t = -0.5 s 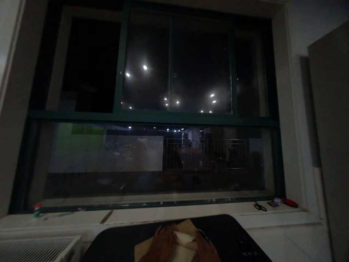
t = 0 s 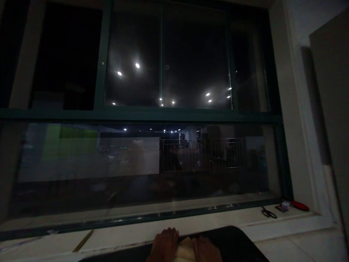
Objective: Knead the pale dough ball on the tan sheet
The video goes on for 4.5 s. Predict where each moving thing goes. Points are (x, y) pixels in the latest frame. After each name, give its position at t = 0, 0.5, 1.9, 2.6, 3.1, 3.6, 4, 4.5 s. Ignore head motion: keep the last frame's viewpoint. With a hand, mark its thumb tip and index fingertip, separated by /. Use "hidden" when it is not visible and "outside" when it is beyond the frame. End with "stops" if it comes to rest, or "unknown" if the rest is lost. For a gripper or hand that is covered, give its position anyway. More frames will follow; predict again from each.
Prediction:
wooden rolling pin: (185, 253) (186, 245) (187, 257) (187, 253) outside outside outside (188, 253)
pale dough: (184, 258) (184, 256) outside outside outside outside outside outside
right hand: (197, 242)/(194, 242) (200, 233)/(194, 229) (199, 255)/(195, 244) (198, 246)/(198, 238) outside outside (202, 253)/(197, 249) (200, 233)/(198, 236)

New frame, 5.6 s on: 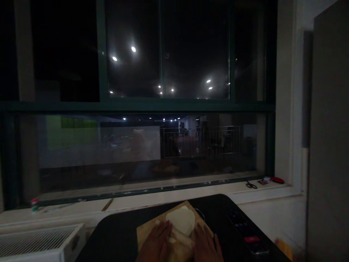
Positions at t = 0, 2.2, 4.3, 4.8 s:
pale dough: (181, 223) (181, 223) hidden (182, 210)
right hand: (196, 245)/(190, 230) (195, 222)/(193, 221) unknown

